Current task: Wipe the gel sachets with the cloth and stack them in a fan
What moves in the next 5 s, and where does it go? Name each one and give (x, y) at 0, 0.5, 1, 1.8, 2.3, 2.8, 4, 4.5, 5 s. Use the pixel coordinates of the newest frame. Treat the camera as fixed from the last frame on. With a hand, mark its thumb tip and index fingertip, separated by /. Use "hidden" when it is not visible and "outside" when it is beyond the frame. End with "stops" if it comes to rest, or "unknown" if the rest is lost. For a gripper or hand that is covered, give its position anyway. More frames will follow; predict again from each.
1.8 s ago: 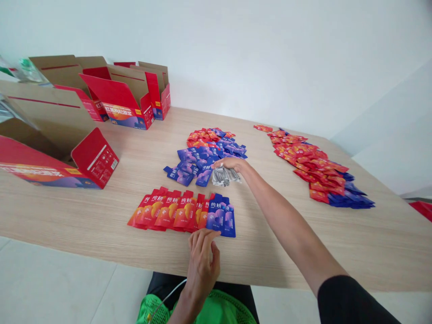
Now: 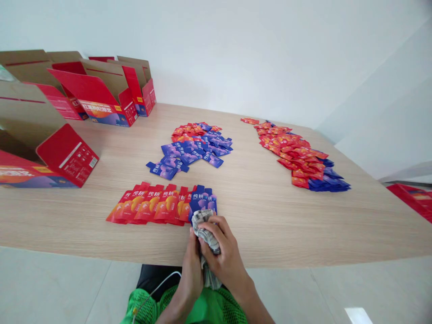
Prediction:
grey and white striped cloth: (207, 241) (210, 238) (223, 238) (216, 248) (254, 252) (223, 251) (245, 251) (243, 243) (240, 234)
blue gel sachet: (197, 236) (200, 234) (201, 237) (204, 243) (208, 248) hidden (195, 203) (188, 202) (188, 202)
left hand: (195, 225)/(208, 223) (204, 233)/(208, 230) unknown
right hand: (203, 238)/(197, 229) (205, 232)/(200, 223) (216, 228)/(212, 221) (213, 237)/(208, 230) (262, 245)/(253, 237) (216, 243)/(211, 234) (246, 233)/(240, 229) (244, 224)/(239, 221) (241, 214)/(238, 212)

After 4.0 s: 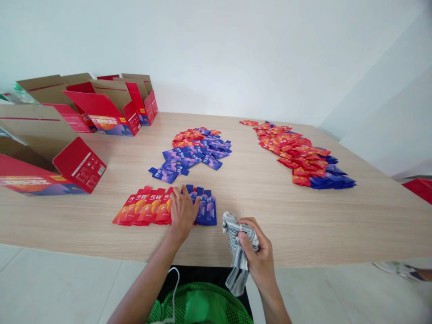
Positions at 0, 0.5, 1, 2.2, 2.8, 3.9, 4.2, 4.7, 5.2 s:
grey and white striped cloth: (239, 247) (239, 240) (238, 232) (237, 230) (207, 239) (203, 224) (199, 220) (205, 232) (190, 239)
red and orange gel sachet: hidden hidden hidden (166, 135) hidden (194, 224) (191, 219) (182, 229) hidden
left hand: (194, 196)/(183, 186) (184, 184)/(171, 177) (175, 155)/(174, 149) (170, 134)/(167, 131) unknown
right hand: (239, 230)/(235, 227) (239, 222)/(235, 220) (238, 213)/(236, 212) (238, 212)/(236, 212) (207, 241)/(204, 232) (205, 213)/(203, 209) (199, 213)/(198, 210) (208, 215)/(206, 212) (190, 237)/(183, 231)

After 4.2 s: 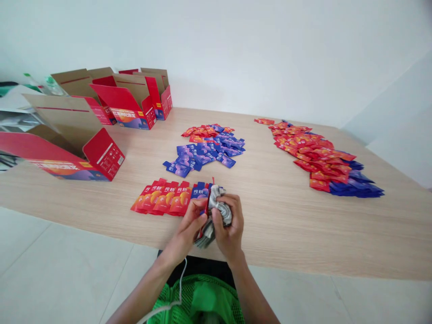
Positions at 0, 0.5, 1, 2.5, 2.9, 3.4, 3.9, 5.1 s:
grey and white striped cloth: (215, 214) (219, 226) (205, 231) (239, 228) (241, 228) (252, 226) (248, 220) (219, 236)
red and orange gel sachet: (205, 212) (195, 221) hidden (161, 194) (162, 193) (160, 196) stops
blue gel sachet: (178, 168) (178, 168) (178, 168) (178, 168) (178, 168) (176, 169) (163, 160) (208, 228)
right hand: (215, 208)/(214, 204) (224, 210)/(221, 207) (205, 230)/(199, 223) (243, 212)/(238, 209) (246, 211)/(242, 210) (258, 210)/(255, 210) (252, 207)/(249, 207) (219, 229)/(216, 224)

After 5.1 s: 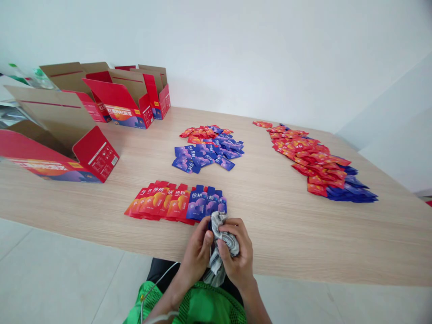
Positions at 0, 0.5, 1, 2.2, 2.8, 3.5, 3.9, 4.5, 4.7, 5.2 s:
grey and white striped cloth: (221, 246) (226, 247) (223, 252) (223, 253) (222, 247) (224, 260) (240, 256) (234, 264) (220, 257) (218, 270)
blue gel sachet: (209, 236) (214, 237) (211, 230) (211, 230) (211, 228) (209, 231) (217, 247) (211, 240) (207, 235) (197, 233)
left hand: (211, 229)/(216, 217) (220, 236)/(227, 232) (212, 231)/(216, 224) (209, 232)/(213, 222) (210, 232)/(215, 226) (207, 228)/(213, 224) (224, 237)/(220, 218) (207, 225)/(210, 225) (198, 223)/(209, 222) (196, 225)/(200, 211)
right hand: (220, 237)/(218, 232) (224, 236)/(221, 231) (221, 242)/(218, 237) (220, 244)/(217, 240) (220, 242)/(217, 238) (218, 248)/(214, 245) (248, 244)/(242, 239) (231, 263)/(226, 255) (216, 258)/(207, 251) (209, 253)/(198, 247)

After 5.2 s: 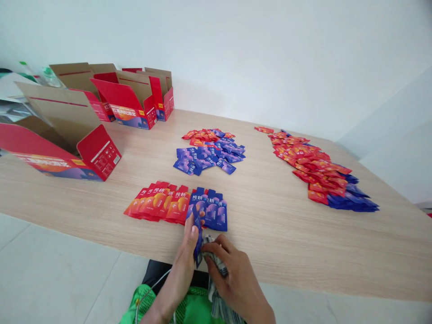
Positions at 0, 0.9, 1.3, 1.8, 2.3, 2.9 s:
grey and white striped cloth: (217, 274) (207, 257) (203, 235) (215, 225) (250, 188) (253, 192)
blue gel sachet: (197, 236) (184, 217) (173, 208) (171, 203) stops
blue gel sachet: (226, 167) (226, 167) (226, 167) (226, 167) (226, 167) (234, 175)
left hand: (197, 228)/(200, 214) (179, 229)/(178, 224) (170, 214)/(167, 210) (165, 211)/(164, 209) (185, 235)/(191, 228) (190, 239)/(198, 239)
right hand: (208, 256)/(198, 250) (191, 218)/(190, 222) (182, 208)/(186, 216) (184, 210)/(193, 218) (234, 176)/(236, 175) (236, 180)/(240, 179)

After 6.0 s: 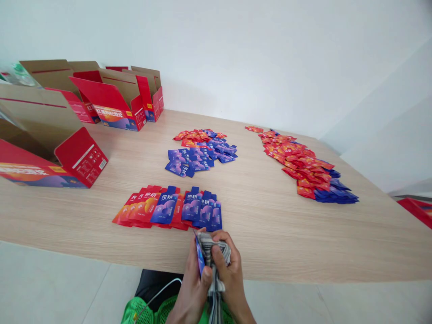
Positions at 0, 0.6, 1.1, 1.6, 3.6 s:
grey and white striped cloth: (216, 264) (213, 282) (221, 294) (232, 273) (206, 186)
blue gel sachet: (200, 255) (187, 244) (191, 244) (193, 230) (187, 207)
left hand: (203, 260)/(199, 235) (192, 245)/(195, 228) (203, 241)/(193, 225) (191, 225)/(182, 207) (199, 251)/(209, 257)
right hand: (214, 245)/(212, 247) (202, 262)/(200, 264) (197, 264)/(194, 268) (202, 237)/(204, 250) (193, 174)/(196, 169)

